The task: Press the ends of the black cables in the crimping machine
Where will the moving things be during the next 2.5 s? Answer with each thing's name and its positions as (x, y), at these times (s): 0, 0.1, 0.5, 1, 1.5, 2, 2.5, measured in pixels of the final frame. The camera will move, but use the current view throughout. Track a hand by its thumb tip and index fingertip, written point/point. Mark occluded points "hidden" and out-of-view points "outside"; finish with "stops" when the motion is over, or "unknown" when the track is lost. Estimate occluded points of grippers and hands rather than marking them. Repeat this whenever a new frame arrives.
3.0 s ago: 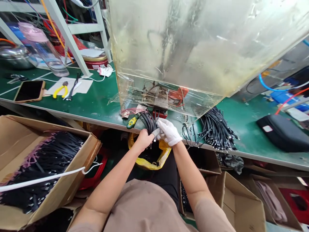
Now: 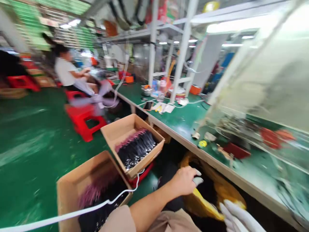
left hand: (202, 185)/(203, 178) (203, 186)/(205, 181) (201, 185)/(205, 184) (204, 188)/(210, 189) (212, 193)/(220, 197) (212, 205)/(222, 216) (210, 203)/(219, 211)

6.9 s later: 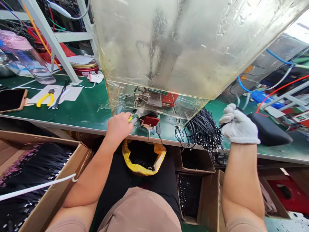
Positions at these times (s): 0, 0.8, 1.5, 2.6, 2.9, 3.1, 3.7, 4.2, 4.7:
green and yellow handled scraper: (131, 118) (138, 117) (141, 125) (119, 128) (119, 128) (122, 125) (125, 124) stops
bunch of black cables with pink wire ends: hidden (231, 116) (228, 124) (150, 133) (150, 132) (149, 131) (146, 126) stops
left hand: (128, 122)/(130, 119) (135, 124)/(135, 117) (135, 130)/(136, 123) (110, 138)/(111, 133) (112, 137)/(112, 133) (117, 133)/(118, 128) (161, 140)/(166, 137) (140, 156)/(147, 157) (151, 129)/(149, 128)

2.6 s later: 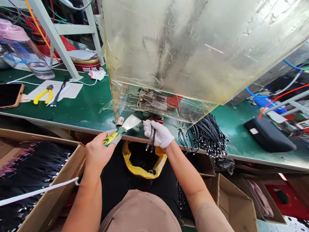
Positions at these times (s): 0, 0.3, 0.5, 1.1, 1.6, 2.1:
green and yellow handled scraper: (121, 130) (121, 130) (124, 126) (127, 125) stops
bunch of black cables with pink wire ends: (153, 135) (152, 135) (152, 134) (149, 128) stops
left hand: (112, 140)/(113, 134) (114, 139)/(113, 134) (119, 135)/(119, 129) (163, 142)/(168, 140) (142, 158)/(148, 159) (154, 131)/(152, 131)
right hand: (148, 121)/(147, 121) (149, 120)/(147, 119) (149, 120)/(147, 119) (238, 123)/(232, 120) (206, 131)/(206, 131) (228, 113)/(227, 116)

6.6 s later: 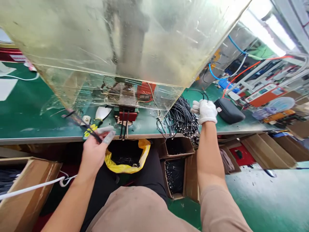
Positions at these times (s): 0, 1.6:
bunch of black cables with pink wire ends: (92, 132) (13, 211)
pair of black cables: (203, 97) (127, 135)
left hand: (116, 132)/(110, 131) (54, 192)/(66, 217)
right hand: (200, 98)/(198, 100) (122, 130)/(121, 131)

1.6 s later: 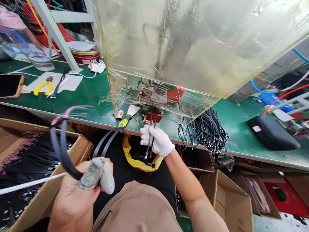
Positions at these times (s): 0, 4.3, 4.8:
bunch of black cables with pink wire ends: (80, 169) (76, 168) (101, 151)
left hand: (102, 165)/(104, 187) (101, 168)/(109, 172) (115, 152)/(138, 147)
right hand: (149, 128)/(146, 128) (157, 146)/(153, 145) unknown

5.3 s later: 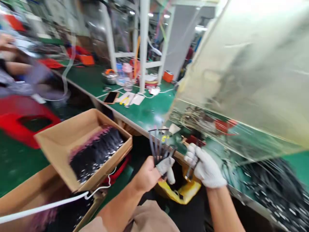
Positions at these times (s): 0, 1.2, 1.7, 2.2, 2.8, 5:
bunch of black cables with pink wire ends: (161, 155) (155, 157) (161, 184) (153, 181) (166, 163) (142, 152)
pair of black cables: (193, 164) (193, 153) (191, 148) (191, 148) (191, 148) hidden
left hand: (174, 162)/(173, 177) (169, 167)/(161, 181) (168, 199)/(158, 214) (160, 202)/(149, 219) (180, 181)/(176, 176) (157, 156)/(151, 166)
right hand: (201, 153)/(197, 149) (193, 140)/(189, 141) (176, 160)/(174, 163) (186, 162)/(189, 167) (254, 175)/(261, 173) (191, 148)/(188, 150)

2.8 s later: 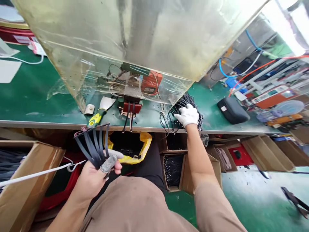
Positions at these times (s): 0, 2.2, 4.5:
bunch of black cables with pink wire ends: (97, 153) (6, 180) (92, 178)
pair of black cables: hidden (131, 126) (131, 115)
left hand: (118, 160)/(117, 156) (48, 167)/(64, 176) (108, 191)/(111, 203)
right hand: (177, 114)/(180, 111) (126, 119)/(126, 122) (136, 130)/(139, 133)

